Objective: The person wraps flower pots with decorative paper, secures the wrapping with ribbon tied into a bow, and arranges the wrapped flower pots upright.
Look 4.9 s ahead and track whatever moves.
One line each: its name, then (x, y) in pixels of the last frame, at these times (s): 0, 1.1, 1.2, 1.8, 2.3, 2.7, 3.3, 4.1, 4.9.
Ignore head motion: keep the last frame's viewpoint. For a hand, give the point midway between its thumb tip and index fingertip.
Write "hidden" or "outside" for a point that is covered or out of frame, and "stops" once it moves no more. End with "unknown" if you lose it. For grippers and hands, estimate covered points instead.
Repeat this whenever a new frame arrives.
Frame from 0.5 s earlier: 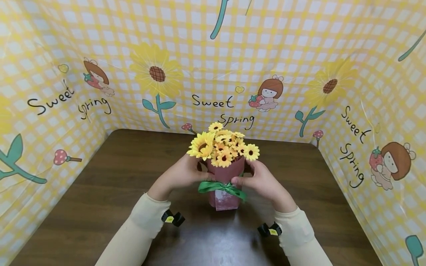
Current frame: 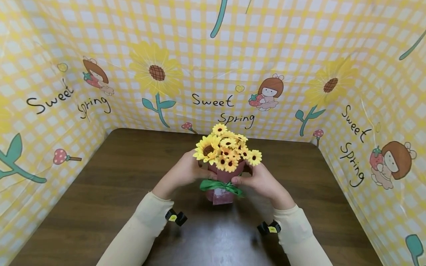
left hand: (211, 163) (213, 167) (213, 167) (212, 167) (212, 166) (214, 164) (214, 165) (214, 171) (215, 174)
right hand: (224, 166) (222, 169) (221, 170) (221, 169) (221, 169) (222, 168) (222, 170) (221, 176) (222, 180)

